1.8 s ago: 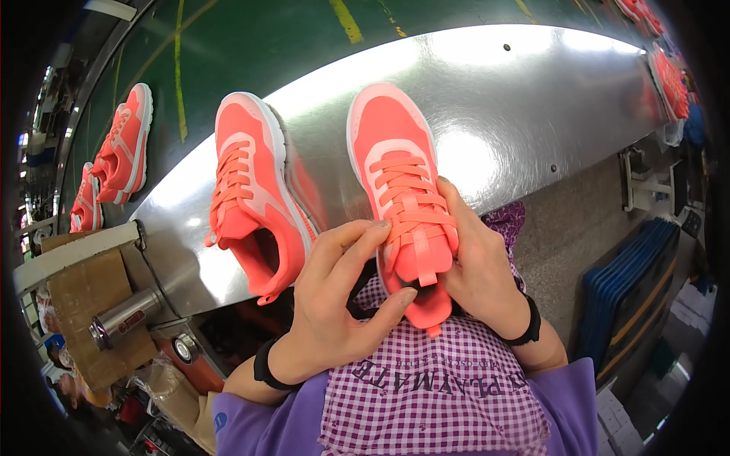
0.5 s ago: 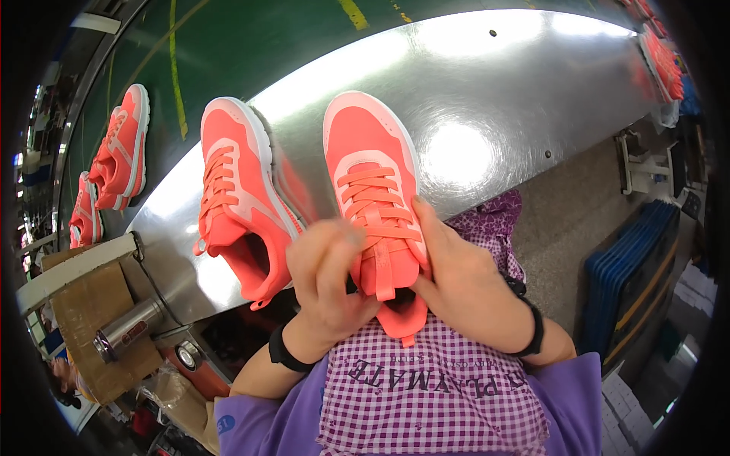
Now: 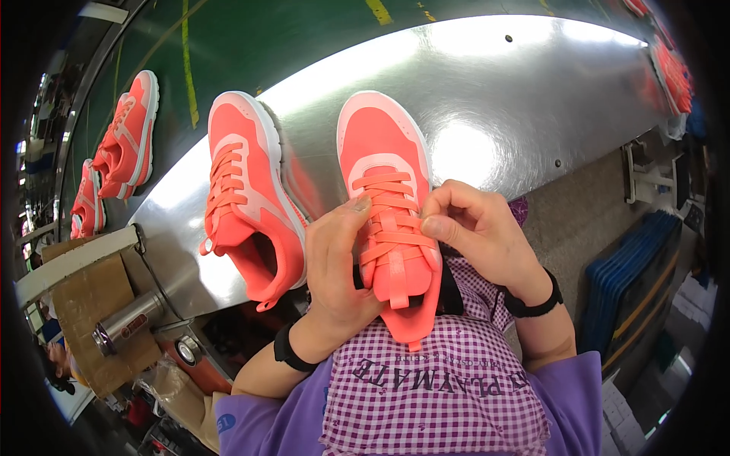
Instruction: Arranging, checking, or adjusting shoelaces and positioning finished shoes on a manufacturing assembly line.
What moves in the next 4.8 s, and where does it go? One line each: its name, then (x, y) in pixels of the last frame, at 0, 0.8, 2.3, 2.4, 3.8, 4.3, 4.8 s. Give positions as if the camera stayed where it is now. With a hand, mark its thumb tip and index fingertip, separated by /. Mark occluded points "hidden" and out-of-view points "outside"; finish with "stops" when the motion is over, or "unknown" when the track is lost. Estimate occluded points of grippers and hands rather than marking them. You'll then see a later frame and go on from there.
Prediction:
coral sneaker with white sole: (391, 212) (373, 217) (361, 260) (359, 260) (341, 282) (342, 275) (368, 214)
coral sneaker with white sole: (251, 198) (251, 198) (251, 198) (251, 198) (251, 198) (251, 198) (217, 231)
left hand: (404, 255)/(364, 202) (366, 280)/(338, 215) (355, 288)/(345, 277) (354, 289)/(344, 279) (338, 307)/(330, 304) (345, 336)/(297, 296) (282, 307)/(227, 293)
right hand: (425, 220)/(424, 222) (424, 287)/(432, 202) (387, 284)/(421, 223) (386, 285)/(420, 225) (379, 294)/(406, 240) (376, 290)/(401, 230) (422, 218)/(423, 155)

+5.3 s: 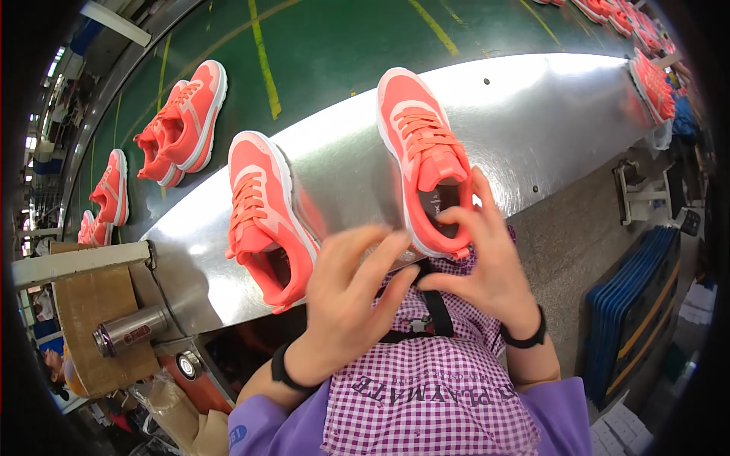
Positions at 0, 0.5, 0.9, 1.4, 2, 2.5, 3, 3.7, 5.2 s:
coral sneaker with white sole: (427, 160) (415, 123) (409, 156) (351, 174) (351, 174) (351, 174) (351, 174) (356, 168) (366, 124)
coral sneaker with white sole: (266, 217) (266, 217) (251, 224) (257, 228) (263, 219) (334, 202) (328, 208) (328, 209) (320, 171)
left hand: (399, 265)/(395, 231) (441, 189)/(454, 174) (315, 296)/(281, 275) (330, 302)/(306, 282) (269, 255)/(270, 238) (323, 279)/(281, 213) (307, 249)/(299, 190) (293, 210)/(293, 206) (254, 241)/(249, 232)
right hand: (434, 257)/(454, 207) (410, 242)/(436, 233) (421, 235)/(447, 212) (349, 309)/(338, 264) (298, 293)/(307, 276) (368, 291)/(382, 271) (363, 305)/(375, 278) (363, 300)/(359, 255) (339, 257)/(355, 225)

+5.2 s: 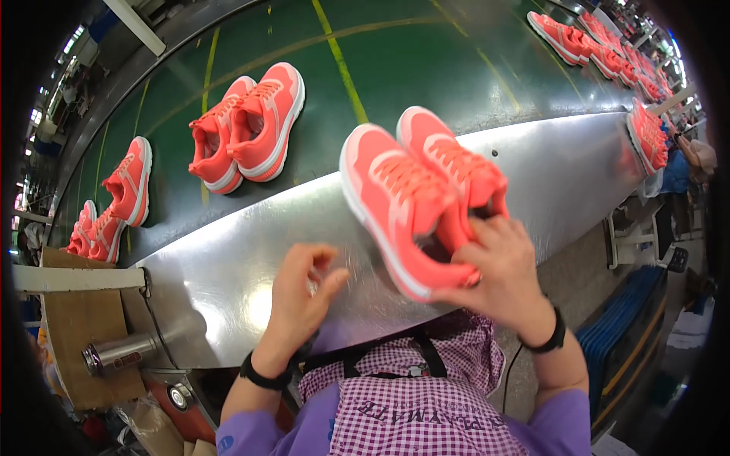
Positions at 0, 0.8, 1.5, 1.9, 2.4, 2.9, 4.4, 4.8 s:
coral sneaker with white sole: (459, 171) (444, 53) stops
coral sneaker with white sole: (401, 209) (407, 55) stops
coral sneaker with white sole: (267, 121) (269, 122) (355, 181) (359, 180) (338, 186) (317, 198) (285, 199) (290, 197)
coral sneaker with white sole: (219, 137) (220, 124) (295, 185) (303, 180) (272, 175) (258, 195) (244, 235) (244, 228)
left hand: (341, 272)/(333, 262) (255, 174)/(237, 137) (352, 240)/(329, 204) (350, 231)/(328, 196) (304, 274)/(293, 222) (304, 296)/(291, 252) (332, 247)/(297, 239) (344, 250)/(308, 244)
right hand: (441, 291)/(465, 260) (464, 216)/(465, 188) (489, 212)/(492, 200) (472, 213)/(478, 195) (445, 247)/(454, 218) (435, 265)/(438, 236) (511, 234)/(518, 201) (520, 237)/(526, 205)

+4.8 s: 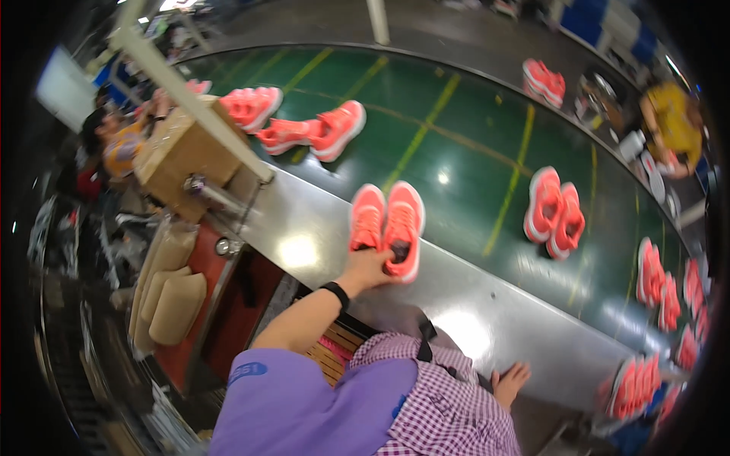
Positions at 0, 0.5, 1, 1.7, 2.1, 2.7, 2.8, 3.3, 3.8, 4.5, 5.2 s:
coral sneaker with white sole: (403, 230) (418, 244) (477, 288) (473, 298) (473, 301) (474, 303) (474, 304) (476, 305) (476, 303) (472, 301) (470, 300)
coral sneaker with white sole: (366, 225) (387, 238) (462, 293) stops
left hand: (400, 280)/(388, 258) (412, 295)/(402, 275) (465, 332)/(474, 314) (465, 321)/(472, 293) (462, 321)/(464, 290) (456, 325)/(464, 291) (457, 326)/(464, 291) (457, 327)/(464, 294) (461, 324)/(472, 294) (466, 299)/(467, 283) (472, 283)/(465, 286)
right hand: (493, 376)/(519, 364) (499, 350)/(511, 340) (472, 321)/(490, 298) (472, 329)/(493, 305) (489, 320)/(489, 310) (492, 304)/(491, 303) (491, 303)/(491, 302) (496, 299)/(490, 306) (475, 340)/(491, 305) (475, 330)/(493, 299) (473, 328)/(492, 297)

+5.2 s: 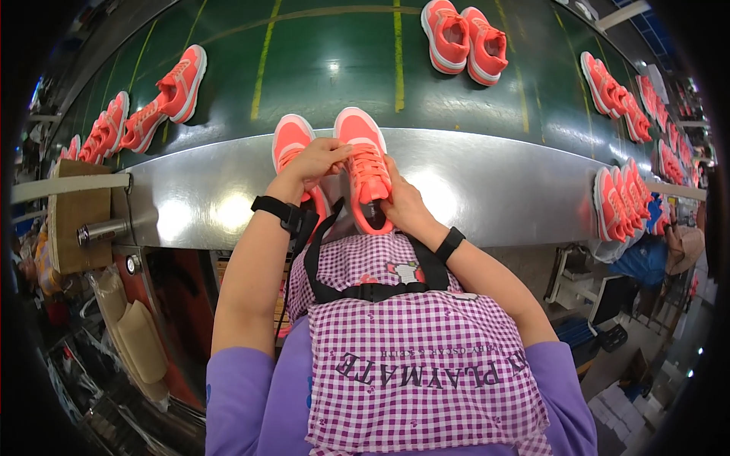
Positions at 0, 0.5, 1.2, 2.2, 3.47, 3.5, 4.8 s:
coral sneaker with white sole: (365, 169) (373, 166) (432, 146) (432, 143) (402, 17) (402, 15) (435, 15)
coral sneaker with white sole: (293, 154) (289, 161) (296, 180) (309, 172) outside outside (387, 11)
left hand: (351, 150)/(350, 157) (325, 186)/(324, 164) (315, 193)/(302, 175) (339, 231)/(337, 191) (357, 43)/(352, 14) (359, 48)/(358, 19) (305, 205)/(282, 183)
right hand: (384, 199)/(387, 153) (393, 191)/(397, 152) (341, 240)/(335, 202) (445, 173)/(455, 151) (474, 189)/(493, 176) unknown

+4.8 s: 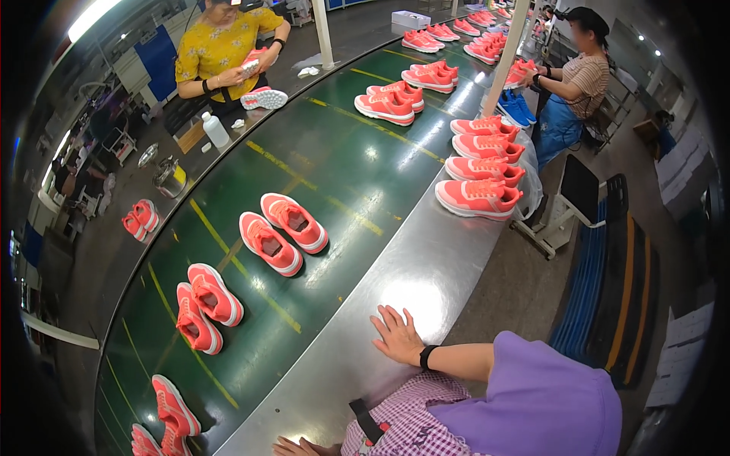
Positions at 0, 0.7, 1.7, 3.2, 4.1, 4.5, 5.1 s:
coral sneaker with white sole: (175, 406) (175, 406) (175, 406) (175, 406) (189, 382) (196, 386) (267, 421)
coral sneaker with white sole: (175, 441) (175, 441) (175, 441) (175, 441) (184, 403) (193, 407) (256, 442)
left hand: (304, 439)/(279, 438) (307, 437)/(281, 437) (322, 408)/(298, 409) (282, 426)/(268, 419) (229, 413)/(204, 397) (219, 404)/(208, 401) (311, 447)/(287, 435)
right hand: (375, 341)/(374, 318) (376, 341)/(375, 318) (397, 297)/(397, 274) (362, 375)/(345, 360) (355, 390)/(342, 374) (346, 394)/(332, 378) (340, 401)/(327, 386)

